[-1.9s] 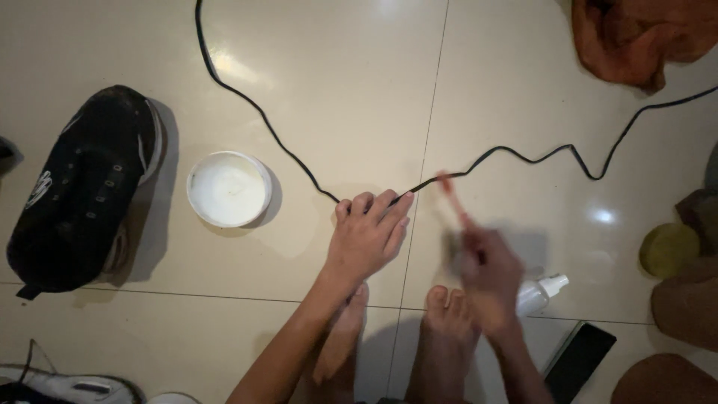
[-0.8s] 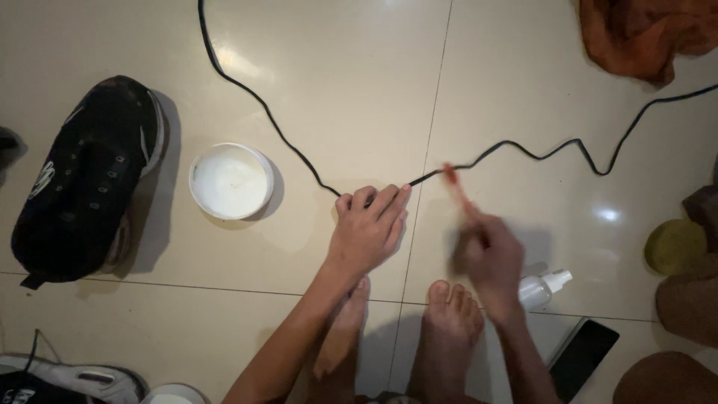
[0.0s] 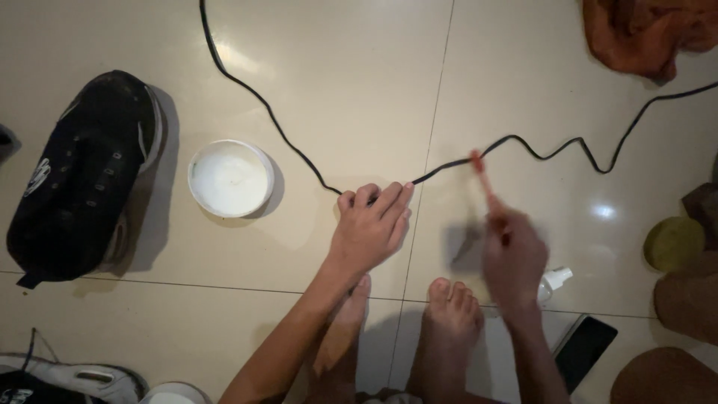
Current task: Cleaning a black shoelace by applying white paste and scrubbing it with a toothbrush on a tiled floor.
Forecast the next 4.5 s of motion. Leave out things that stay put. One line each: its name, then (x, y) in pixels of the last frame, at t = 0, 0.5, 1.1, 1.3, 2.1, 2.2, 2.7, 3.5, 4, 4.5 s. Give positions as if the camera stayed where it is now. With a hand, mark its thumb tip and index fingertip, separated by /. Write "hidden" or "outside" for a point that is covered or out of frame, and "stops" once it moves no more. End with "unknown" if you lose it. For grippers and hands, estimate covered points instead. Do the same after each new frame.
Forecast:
orange toothbrush: (490, 194) (475, 201) (493, 192) (494, 191) (481, 204) (480, 202) (483, 199) (482, 200) (495, 198) (515, 192)
black shoelace: (420, 180) (449, 172) (466, 171) (465, 172) (459, 168) stops
left hand: (408, 212)/(414, 187) (409, 214)/(413, 190) (413, 214)/(424, 188) (428, 212)/(435, 186) (427, 215)/(425, 187) stops
right hand: (490, 221)/(492, 218) (477, 225)/(476, 214) (493, 210)/(496, 198) (492, 209)/(496, 199) (488, 234)/(485, 225) (486, 229)/(484, 218) (491, 230)/(492, 223) (488, 227)/(485, 220) (499, 231)/(496, 219) (514, 209)/(514, 200)

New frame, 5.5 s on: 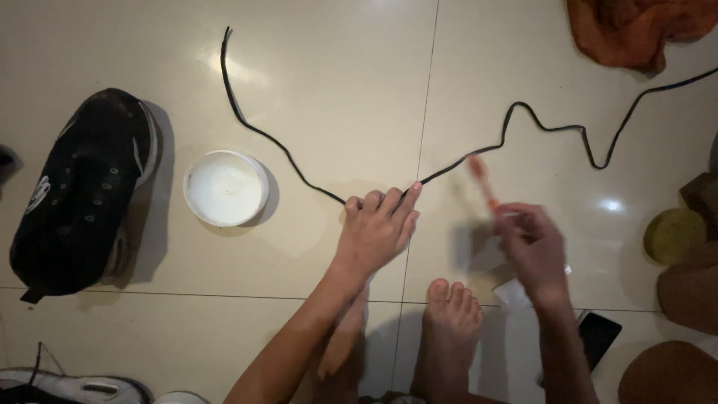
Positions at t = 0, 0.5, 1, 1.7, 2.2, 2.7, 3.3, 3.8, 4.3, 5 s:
orange toothbrush: (491, 198) (465, 213) (469, 204) (486, 196) (506, 197) (512, 190) (464, 212) (469, 209) (482, 204) (461, 218)
black shoelace: (452, 166) (451, 166) (455, 164) (465, 158) (468, 162) (469, 160) stops
right hand: (498, 217)/(501, 206) (481, 227)/(478, 229) (485, 229)/(478, 240) (495, 228)/(489, 238) (500, 232)/(492, 249) (524, 220)/(508, 234) (482, 234)/(479, 254) (489, 229)/(479, 242) (495, 227)/(489, 238) (482, 238)/(478, 257)

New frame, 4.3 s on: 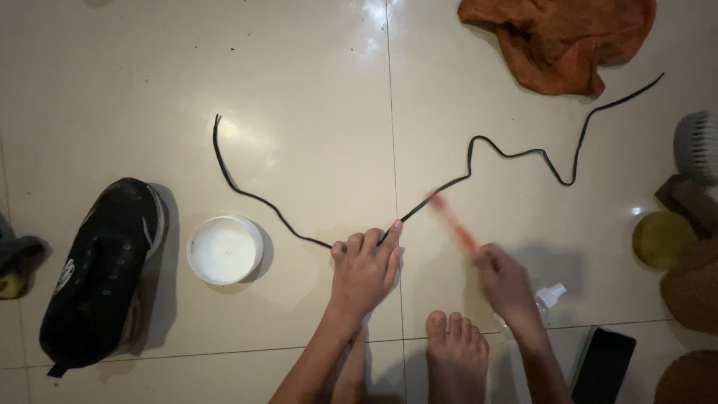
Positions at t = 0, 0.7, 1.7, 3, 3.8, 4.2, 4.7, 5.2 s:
orange toothbrush: (461, 232) (442, 248) (480, 216) (455, 225) (465, 225) (448, 235) (447, 238) (464, 227)
right hand: (476, 252)/(474, 263) (464, 265)/(465, 284) (488, 237)/(484, 251) (468, 246)/(466, 259) (484, 248)/(484, 263) (471, 257)/(471, 275) (432, 313)/(441, 323) (425, 309)/(436, 317)

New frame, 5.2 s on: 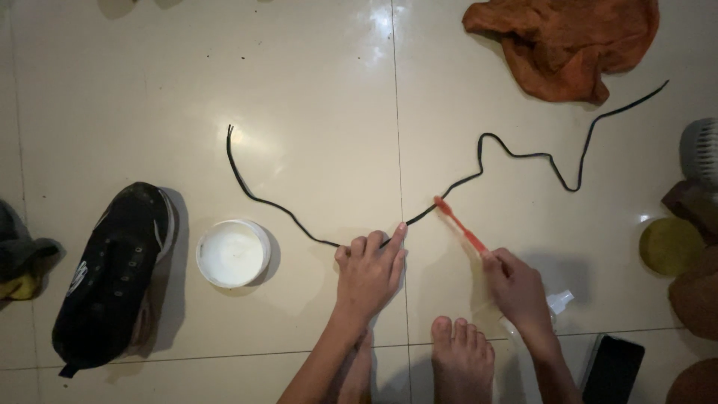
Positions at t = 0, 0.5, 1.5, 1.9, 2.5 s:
orange toothbrush: (468, 233) (467, 232) (446, 251) (472, 231) (460, 234)
right hand: (429, 315)/(439, 323) (483, 252)/(482, 269) (469, 271)/(472, 290) (487, 251)/(485, 265) (474, 254)/(475, 269)

